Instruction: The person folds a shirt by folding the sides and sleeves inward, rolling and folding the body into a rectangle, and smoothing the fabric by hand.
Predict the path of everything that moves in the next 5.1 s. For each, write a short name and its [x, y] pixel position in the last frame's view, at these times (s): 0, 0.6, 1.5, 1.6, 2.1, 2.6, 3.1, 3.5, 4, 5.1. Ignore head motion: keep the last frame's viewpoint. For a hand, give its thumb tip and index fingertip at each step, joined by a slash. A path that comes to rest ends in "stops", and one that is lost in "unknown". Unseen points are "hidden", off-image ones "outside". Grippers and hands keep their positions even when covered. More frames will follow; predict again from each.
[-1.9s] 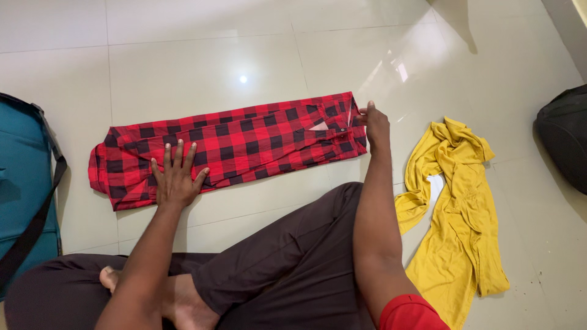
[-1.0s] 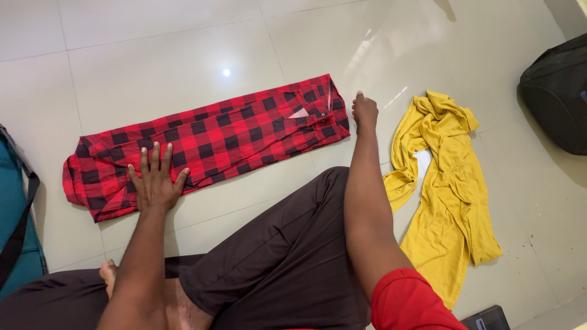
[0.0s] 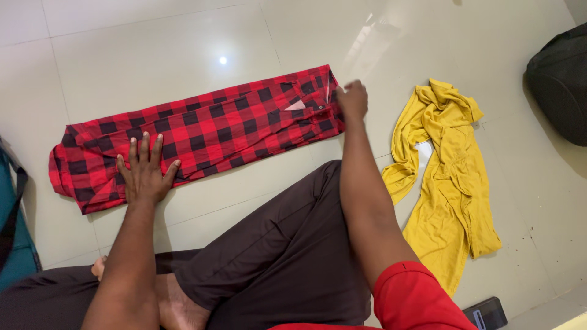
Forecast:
left hand: [179, 162]/[159, 136] [178, 165]/[157, 137] [239, 132]/[219, 108] [198, 138]/[173, 116] [150, 152]/[122, 135] [119, 140]/[79, 122] [122, 135]/[95, 120] [155, 144]/[119, 133] [166, 136]/[132, 121] [215, 148]/[195, 123]
right hand: [339, 88]/[349, 89] [286, 99]/[292, 78] [263, 112]/[263, 88] [262, 110]/[260, 87] [247, 124]/[242, 100] [246, 124]/[240, 100] [246, 123]/[239, 100] [254, 98]/[258, 90] [233, 130]/[228, 104] [349, 89]/[353, 96]

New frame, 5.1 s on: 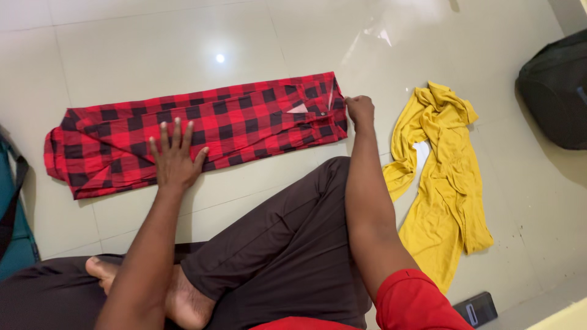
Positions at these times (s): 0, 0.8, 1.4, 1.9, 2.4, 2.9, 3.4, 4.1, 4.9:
red and black checked shirt: [200, 133] [200, 131] [131, 120] [141, 133] [137, 135] [137, 133] [128, 136] [130, 136] [134, 138]
left hand: [209, 148]/[189, 121] [226, 135]/[204, 107] [203, 112]/[228, 109] [199, 131]/[214, 120] [170, 117]/[201, 109] [189, 123]/[202, 114] [182, 125]/[194, 116] [186, 124]/[203, 122] [190, 133]/[182, 109]
right hand: [346, 98]/[349, 105] [323, 114]/[324, 104] [230, 96]/[234, 74] [255, 101]/[258, 90] [235, 119]/[238, 99] [237, 104]/[245, 83] [226, 110]/[237, 89] [218, 114]/[231, 88] [207, 135]/[206, 107]

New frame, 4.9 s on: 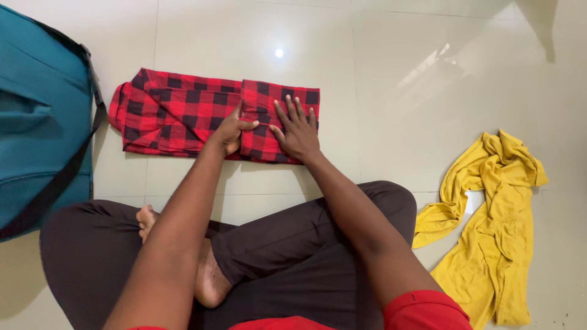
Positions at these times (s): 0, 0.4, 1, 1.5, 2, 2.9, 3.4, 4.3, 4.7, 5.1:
red and black checked shirt: [218, 118] [217, 117] [215, 120] [215, 119] [211, 119] [225, 132] [250, 131] [245, 128] [247, 130] [250, 125]
left hand: [257, 123]/[254, 98] [253, 139]/[243, 122] [251, 138]/[248, 132] [249, 138]/[246, 132] [249, 136]/[246, 131] [269, 159]/[265, 147] [283, 159]/[275, 148] [277, 154]/[273, 155] [280, 156]/[274, 156] [274, 156]/[267, 134]
right hand: [270, 128]/[277, 101] [269, 127]/[276, 100] [271, 120]/[280, 94] [274, 118]/[293, 94] [286, 108]/[305, 89] [279, 137]/[289, 107] [290, 151]/[296, 122] [301, 126]/[314, 103] [279, 135]/[285, 110] [345, 119]/[355, 121]

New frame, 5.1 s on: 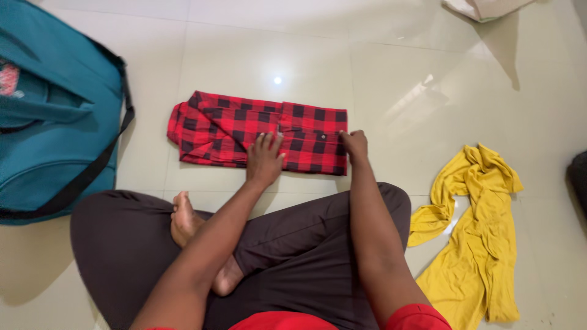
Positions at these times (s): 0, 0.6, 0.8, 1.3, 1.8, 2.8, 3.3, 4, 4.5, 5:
red and black checked shirt: [260, 135] [287, 136] [301, 133] [267, 129] [260, 130] [261, 105] [270, 138] [270, 137] [266, 143] [266, 143]
left hand: [283, 155]/[278, 135] [288, 145]/[280, 129] [271, 133]/[271, 130] [224, 120]/[258, 119] [219, 121]/[247, 116] [234, 109]/[257, 112] [222, 108]/[242, 109] [245, 158]/[233, 158] [237, 172]/[233, 169] [237, 124]/[228, 126]
right hand: [343, 130]/[352, 134] [358, 130]/[364, 128] [361, 114]/[372, 110] [267, 109]/[272, 111] [287, 143]/[290, 123] [279, 142]/[271, 126] [269, 198]/[257, 168] [302, 155]/[311, 150] [296, 176]/[311, 173] [300, 122]/[305, 118]

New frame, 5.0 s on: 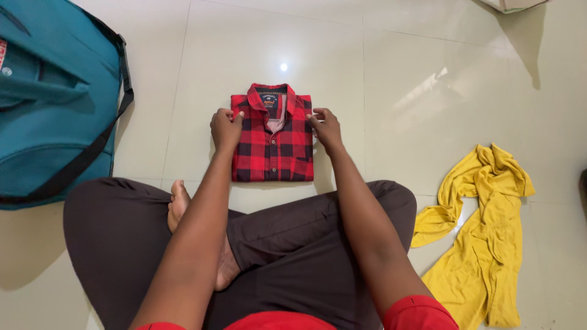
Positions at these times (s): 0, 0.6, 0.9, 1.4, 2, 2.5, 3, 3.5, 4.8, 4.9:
left hand: [243, 114]/[233, 115] [231, 104]/[223, 106] [242, 132]/[226, 127] [238, 160]/[226, 153] [239, 145]/[224, 135] [265, 127]/[245, 120] [262, 128]/[263, 113] [265, 129]/[267, 115] [263, 124]/[262, 105] [263, 123]/[263, 105]
right hand: [308, 116]/[314, 111] [300, 110]/[306, 111] [296, 131]/[305, 128] [295, 166]/[299, 154] [299, 138]/[312, 141] [278, 126]/[285, 128] [277, 127]/[282, 127] [273, 130]/[281, 128] [272, 136]/[269, 131] [269, 144]/[267, 136]

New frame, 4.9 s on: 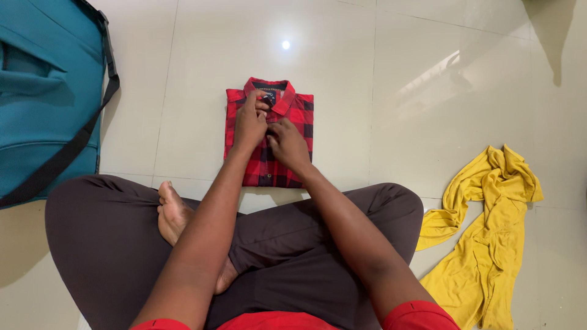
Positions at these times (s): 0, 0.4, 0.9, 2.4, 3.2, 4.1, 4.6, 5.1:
left hand: [264, 114]/[264, 94] [263, 106]/[262, 102] [267, 109]/[263, 112] [257, 117]/[231, 95] [233, 113]/[220, 99] [237, 151]/[224, 145] [232, 118]/[217, 117] [230, 98]/[225, 100]
right hand: [270, 138]/[268, 129] [268, 142]/[266, 122] [274, 130]/[271, 121] [303, 104]/[310, 102] [305, 106]/[308, 105] [301, 167]/[312, 139] [305, 120]/[311, 116] [300, 101]/[301, 103]

